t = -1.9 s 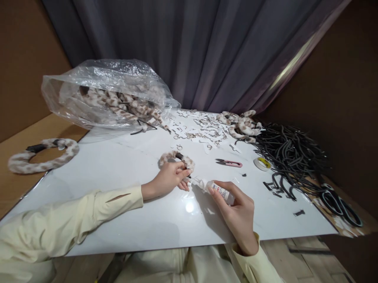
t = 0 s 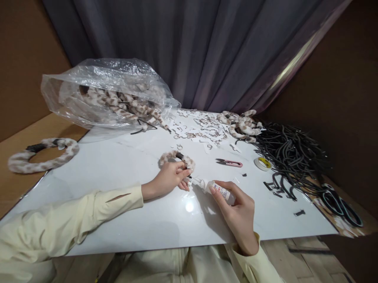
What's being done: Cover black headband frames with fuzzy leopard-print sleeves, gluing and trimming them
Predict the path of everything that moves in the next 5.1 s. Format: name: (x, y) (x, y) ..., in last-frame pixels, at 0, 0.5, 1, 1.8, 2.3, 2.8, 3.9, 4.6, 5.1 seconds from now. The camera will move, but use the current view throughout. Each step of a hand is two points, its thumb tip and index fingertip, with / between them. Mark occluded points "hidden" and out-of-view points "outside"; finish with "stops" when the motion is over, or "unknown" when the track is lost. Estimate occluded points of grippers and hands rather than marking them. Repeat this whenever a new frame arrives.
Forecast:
fuzzy leopard-print headband: (178, 158) (178, 158) (177, 157) (183, 151) (187, 151) (187, 153) (195, 166) (196, 163) (196, 161)
white glue bottle: hidden (219, 192) hidden (208, 195) (216, 194) (216, 195) (268, 147) (273, 152) (273, 152)
pink thread snips: (229, 163) (229, 163) (229, 163) (229, 163) (229, 163) (229, 163) (229, 163) (229, 162) (238, 169)
left hand: (195, 171)/(188, 176) (195, 171)/(188, 176) (194, 165)/(187, 172) (196, 166)/(184, 172) (197, 170)/(190, 176) (197, 171)/(183, 179) (200, 167)/(199, 174) (201, 166)/(197, 174) (202, 166)/(198, 173)
right hand: (213, 187)/(214, 187) (212, 187)/(213, 187) (226, 181)/(220, 192) (206, 201)/(209, 186) (206, 200)/(208, 187) (207, 201)/(209, 189) (247, 152)/(254, 147) (237, 168)/(229, 165) (246, 174)/(235, 163)

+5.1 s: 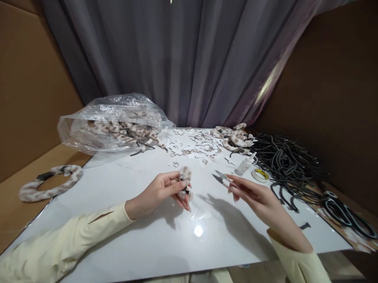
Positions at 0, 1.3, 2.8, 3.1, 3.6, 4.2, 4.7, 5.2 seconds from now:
fuzzy leopard-print headband: (185, 178) (187, 180) (186, 175) (182, 174) stops
pink thread snips: (227, 182) (202, 205) (201, 204) (197, 200) (192, 196) (194, 194) (193, 195) (197, 194)
right hand: (234, 187)/(225, 177) (198, 208)/(210, 216) (199, 207)/(211, 219) (196, 203)/(211, 217) (190, 197)/(201, 213) (193, 199)/(206, 213) (192, 198)/(204, 212) (195, 199)/(206, 210)

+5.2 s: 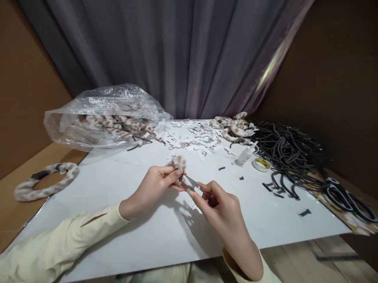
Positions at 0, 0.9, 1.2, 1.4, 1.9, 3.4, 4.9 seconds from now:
fuzzy leopard-print headband: (178, 165) (176, 164) (177, 164) (178, 165) (178, 165) (174, 157) (189, 185)
pink thread snips: (196, 187) (195, 183) (194, 184) (194, 184) (194, 185) (192, 180) (254, 175)
left hand: (189, 170)/(188, 181) (185, 165)/(187, 177) (186, 166)/(190, 177) (186, 166)/(190, 177) (188, 167)/(191, 178) (182, 158)/(185, 168) (174, 163)/(178, 183)
right hand: (193, 192)/(205, 202) (194, 190)/(206, 198) (191, 188)/(202, 197) (192, 190)/(203, 198) (192, 190)/(204, 200) (189, 185)/(195, 191) (248, 178)/(255, 182)

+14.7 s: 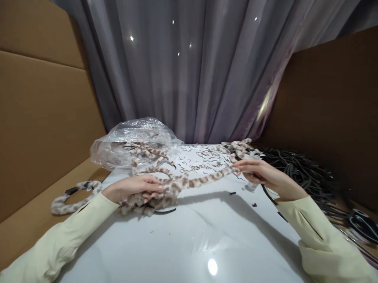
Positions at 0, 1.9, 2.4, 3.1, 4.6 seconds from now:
single leopard-print sleeve: (201, 181) (141, 184) (180, 142) (185, 177) (190, 197)
left hand: (166, 187)/(154, 194) (134, 179)/(146, 174) (170, 173)/(168, 177) (146, 188)/(136, 193) (192, 198)/(186, 202)

